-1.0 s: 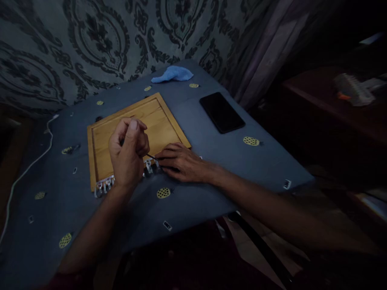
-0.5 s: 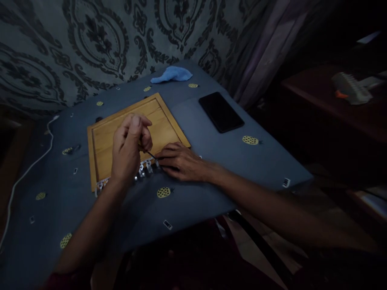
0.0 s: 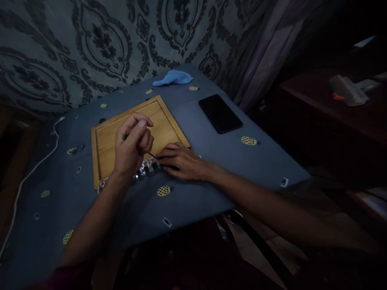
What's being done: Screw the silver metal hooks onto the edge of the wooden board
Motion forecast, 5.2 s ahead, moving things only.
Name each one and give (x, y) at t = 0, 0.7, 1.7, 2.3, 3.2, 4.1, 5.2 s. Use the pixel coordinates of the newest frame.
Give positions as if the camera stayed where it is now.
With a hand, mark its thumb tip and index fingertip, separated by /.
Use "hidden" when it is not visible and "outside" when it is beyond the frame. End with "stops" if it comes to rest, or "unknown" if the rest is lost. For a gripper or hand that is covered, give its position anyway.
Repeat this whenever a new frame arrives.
screwdriver with black and yellow handle: (144, 148) (146, 147) (150, 146) (148, 145) (151, 143) (145, 143) (146, 143)
left hand: (152, 118)/(149, 128) (158, 117)/(154, 132) (158, 122)/(158, 138) (149, 107)/(149, 122) (155, 114)/(156, 126) (135, 105)/(141, 121) (141, 106)/(140, 112)

